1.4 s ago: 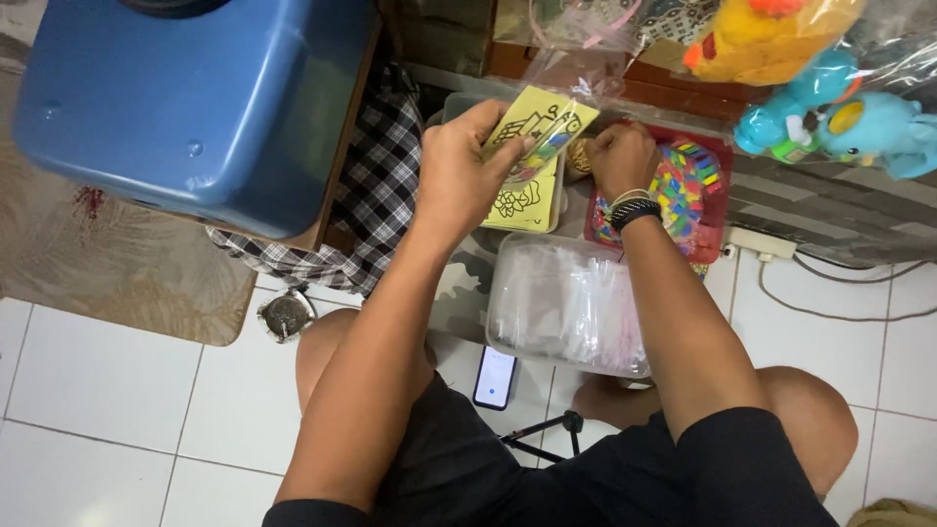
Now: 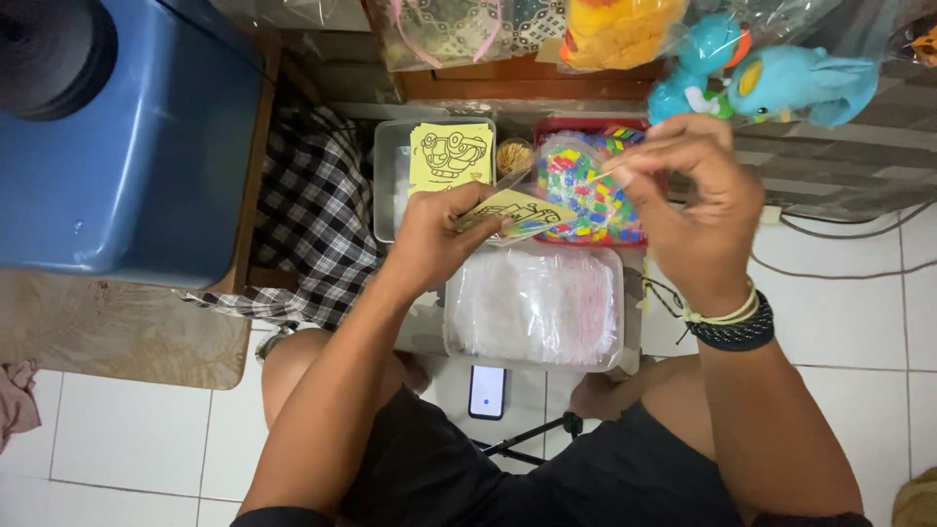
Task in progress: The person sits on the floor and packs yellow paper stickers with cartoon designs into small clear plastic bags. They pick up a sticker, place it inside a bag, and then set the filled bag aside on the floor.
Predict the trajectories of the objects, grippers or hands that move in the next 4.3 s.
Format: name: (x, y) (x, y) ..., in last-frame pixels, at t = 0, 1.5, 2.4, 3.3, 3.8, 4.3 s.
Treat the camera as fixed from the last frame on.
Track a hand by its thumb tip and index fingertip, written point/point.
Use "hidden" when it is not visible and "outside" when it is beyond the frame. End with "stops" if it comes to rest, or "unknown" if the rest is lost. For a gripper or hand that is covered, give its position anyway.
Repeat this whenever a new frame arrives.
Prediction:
clear plastic bag with yellow cartoon sticker: (515, 211) (530, 224) (538, 221) (527, 220) (535, 218) (544, 226)
left hand: (500, 225)/(502, 203) (519, 228)/(517, 211) (528, 224)/(531, 209) (508, 191)/(523, 191) (495, 187)/(478, 139) (521, 210)/(529, 189)
right hand: (618, 177)/(633, 169) (562, 207)/(576, 159) (562, 200)/(570, 195) (557, 194)/(554, 186) (579, 180)/(569, 188) (585, 175)/(574, 184)

